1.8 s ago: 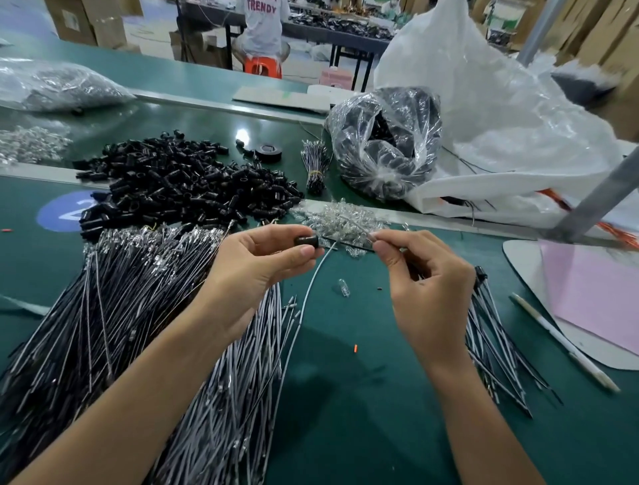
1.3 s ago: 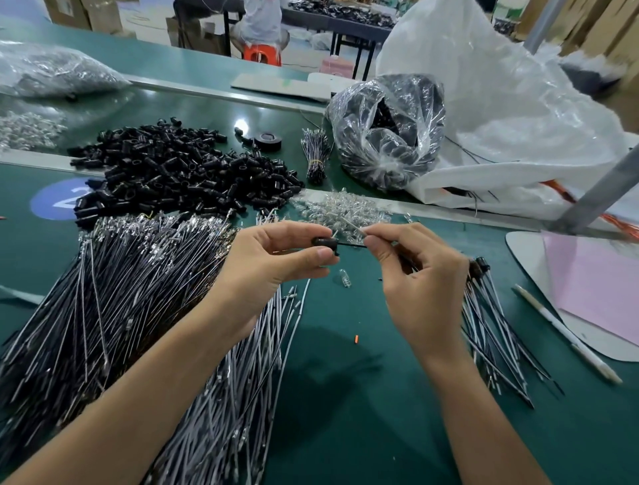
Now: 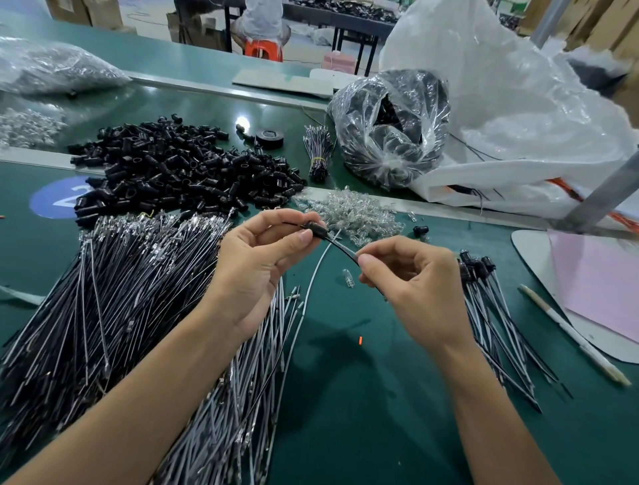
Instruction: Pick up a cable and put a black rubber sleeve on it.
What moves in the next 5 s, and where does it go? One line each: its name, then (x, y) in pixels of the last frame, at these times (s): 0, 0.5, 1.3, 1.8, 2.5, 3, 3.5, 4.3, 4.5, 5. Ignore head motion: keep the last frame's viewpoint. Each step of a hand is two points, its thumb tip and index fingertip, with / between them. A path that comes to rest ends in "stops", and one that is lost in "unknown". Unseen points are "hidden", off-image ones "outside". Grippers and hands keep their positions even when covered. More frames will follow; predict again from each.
pair of black and grey wires: (345, 251) (345, 254) (346, 254) (343, 255) (348, 250) (348, 254) (352, 263) (349, 263) (303, 215) (397, 231)
black rubber sleeve: (318, 231) (321, 233) (326, 237) (328, 243) (331, 239) (334, 244) (339, 251) (340, 256) (358, 251) (469, 207)
left hand: (309, 239)/(306, 217) (313, 240)/(309, 218) (318, 243)/(311, 217) (322, 244)/(319, 231) (321, 245)/(306, 236) (324, 249)/(309, 242) (332, 254)/(318, 220) (327, 239)/(334, 233) (249, 184)/(258, 179) (289, 229)/(303, 224)
right hand: (358, 256)/(355, 260) (359, 252)/(357, 259) (354, 254)/(352, 262) (343, 255)/(351, 267) (357, 242)/(357, 255) (349, 251)/(353, 261) (339, 264)/(347, 234) (330, 262)/(337, 255) (348, 259)/(356, 248) (469, 209)/(450, 201)

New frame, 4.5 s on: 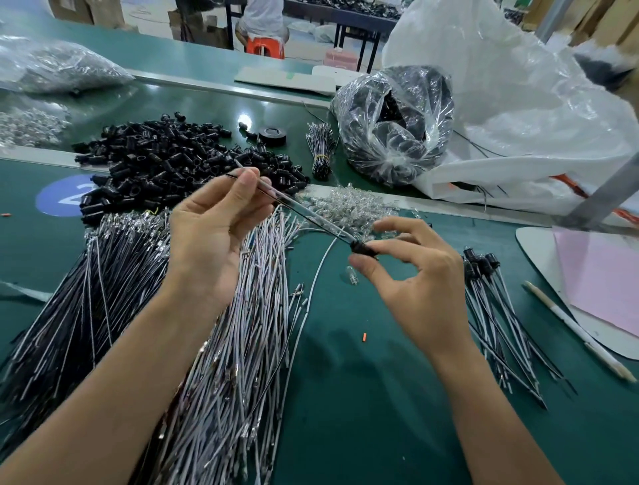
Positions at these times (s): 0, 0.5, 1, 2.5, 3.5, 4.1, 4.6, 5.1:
pair of black and grey wires: (308, 213) (402, 229) (378, 302) (364, 296) (355, 294) (354, 294) (354, 297) (358, 300)
black rubber sleeve: (362, 249) (475, 204) (356, 246) (347, 243) (337, 240) (341, 245) (341, 248) (343, 252)
left hand: (254, 182)/(262, 177) (294, 227)/(307, 222) (351, 250)/(359, 236) (362, 248)/(357, 233) (331, 228)/(341, 220) (337, 232)/(344, 223) (338, 233)/(342, 226) (348, 243)/(347, 239)
right hand: (352, 256)/(360, 245) (475, 206)/(455, 198) (349, 262)/(351, 223) (345, 257)/(361, 231) (340, 261)/(349, 221) (341, 261)/(349, 222) (338, 264)/(348, 225) (332, 265)/(333, 263)

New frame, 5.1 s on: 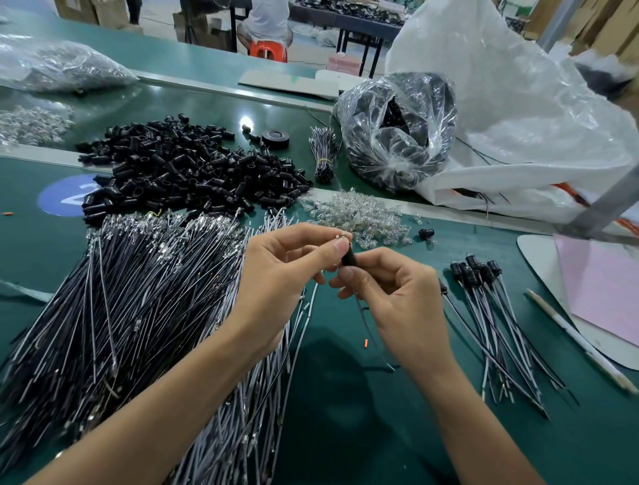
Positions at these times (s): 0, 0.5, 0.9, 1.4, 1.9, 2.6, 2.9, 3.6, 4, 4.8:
pair of black and grey wires: (361, 305) (362, 304) (362, 304) (362, 305) (364, 304) (358, 302) (349, 306) (293, 303) (299, 297) (308, 300)
black rubber sleeve: (347, 256) (348, 255) (347, 251) (348, 252) (351, 242) (352, 234) (341, 226) (326, 237) (331, 243) (347, 255)
left hand: (352, 247)/(352, 243) (348, 243)/(350, 237) (344, 241)/(351, 232) (345, 242)/(352, 233) (354, 249)/(357, 228) (352, 251)/(360, 231) (344, 241)/(362, 232) (326, 248)/(326, 241) (330, 252)/(330, 243) (345, 266)/(352, 256)
right hand: (336, 269)/(337, 267) (338, 270)/(340, 263) (336, 274)/(338, 271) (339, 269)/(339, 272) (346, 260)/(343, 267) (341, 264)/(342, 277) (332, 268)/(333, 283) (364, 240)/(363, 231) (363, 245)/(364, 240) (360, 248)/(361, 238)

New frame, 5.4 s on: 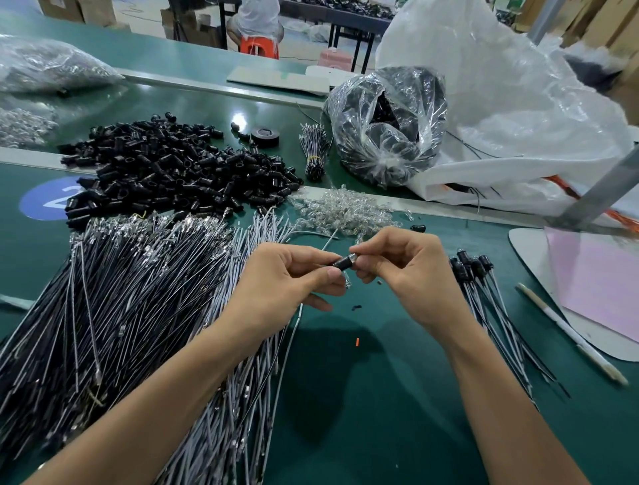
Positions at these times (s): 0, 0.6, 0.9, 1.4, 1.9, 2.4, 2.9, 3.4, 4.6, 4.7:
pair of black and grey wires: (300, 300) (305, 293) (304, 292) (494, 255) (488, 338) (488, 338) (488, 338) hidden hidden hidden
black rubber sleeve: (342, 264) (347, 272) (351, 259) (512, 202) hidden hidden hidden hidden hidden hidden
small clear bulb: (353, 258) (358, 269) (360, 254) (517, 193) hidden hidden hidden hidden hidden hidden
grey wire: hidden hidden hidden hidden hidden hidden hidden (237, 277) (311, 217) (329, 225)
black wire: hidden hidden hidden hidden hidden hidden hidden hidden (223, 260) (239, 199)
left hand: (337, 273)/(346, 261) (343, 282)/(352, 271) (344, 268)/(352, 260) (247, 194)/(255, 197) (196, 176)/(213, 185) (193, 178)/(200, 177) (205, 188)/(213, 186) (233, 244)/(222, 247) (241, 244)/(238, 232) (246, 213)/(249, 194)
right hand: (353, 261)/(350, 256) (354, 278)/(354, 266) (356, 261)/(355, 253) (518, 199)/(487, 187) (417, 252)/(411, 249) (250, 268)/(260, 281) (249, 260)/(251, 263) (226, 267)/(247, 278) (301, 226)/(299, 215) (318, 222)/(317, 220)

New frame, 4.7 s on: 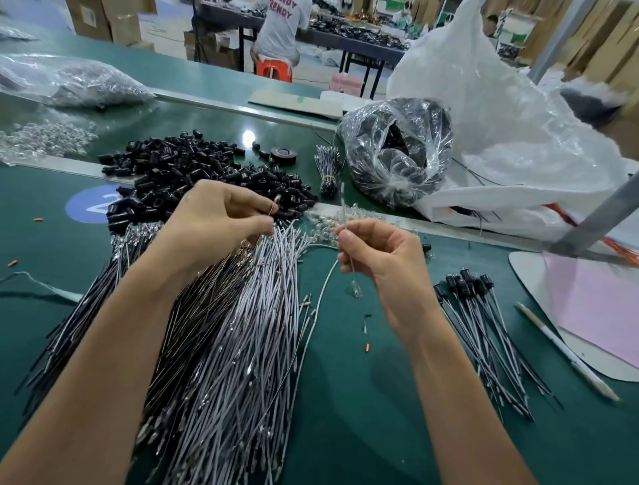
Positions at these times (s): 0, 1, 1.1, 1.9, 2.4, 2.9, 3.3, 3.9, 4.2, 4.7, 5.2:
grey wire: (347, 238) (385, 258) (381, 262) (369, 281) (364, 279) (355, 268) (356, 262) (366, 259) stops
black wire: (270, 212) (365, 282) (364, 296) (386, 310) (373, 293) (345, 268) (347, 264) (361, 263) stops
left hand: (275, 224)/(278, 209) (340, 274)/(362, 276) (340, 281)/(361, 287) (334, 234)/(334, 226) (338, 250)/(340, 238) (330, 238)/(335, 238) (320, 242)/(323, 241) (281, 213)/(295, 208) (294, 201)/(289, 197) (318, 262)/(324, 250) (319, 258)/(326, 242)
right hand: (337, 236)/(337, 233) (392, 239)/(385, 244) (387, 244)/(384, 249) (359, 256)/(361, 249) (352, 265)/(354, 269) (350, 269)/(351, 272) (359, 268)/(355, 270) (371, 263)/(367, 267) (369, 265)/(365, 266) (363, 263)/(367, 258) (364, 266)/(365, 260)

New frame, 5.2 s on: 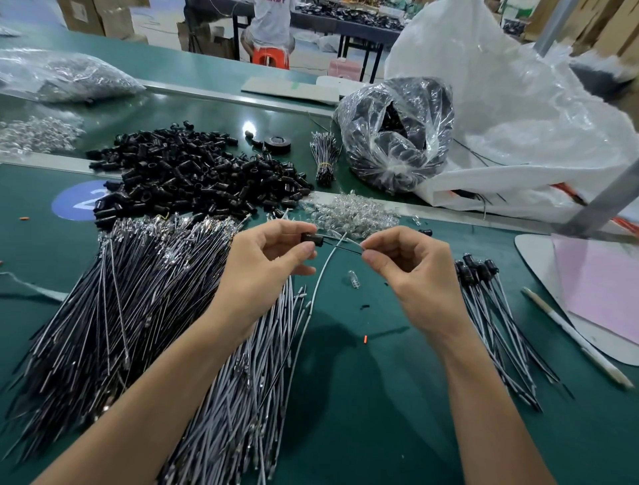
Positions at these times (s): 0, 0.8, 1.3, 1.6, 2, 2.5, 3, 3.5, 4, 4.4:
grey wire: (359, 245) (352, 247) (357, 241) (355, 244) (353, 245) (354, 246) (348, 248) (345, 252) (340, 252) (348, 250)
black wire: (354, 251) (350, 255) (355, 244) (355, 247) (356, 252) (356, 251) (350, 250) (346, 255) (341, 255) (349, 252)
black rubber sleeve: (313, 239) (331, 252) (314, 238) (321, 242) (323, 244) (326, 245) (325, 245) (330, 250) stops
left hand: (310, 247)/(317, 230) (329, 261)/(334, 246) (314, 245)/(314, 234) (322, 251)/(321, 234) (322, 254)/(322, 237) (325, 253)/(325, 236) (325, 254)/(323, 235) (327, 257)/(329, 240) (322, 249)/(332, 235) (334, 258)/(337, 240)
right hand: (359, 254)/(360, 248) (350, 254)/(352, 249) (371, 246)/(366, 242) (368, 246)/(365, 243) (367, 246)/(363, 243) (365, 246)/(362, 243) (360, 252)/(355, 248) (357, 254)/(351, 253) (348, 255)/(345, 255) (355, 249)/(351, 250)

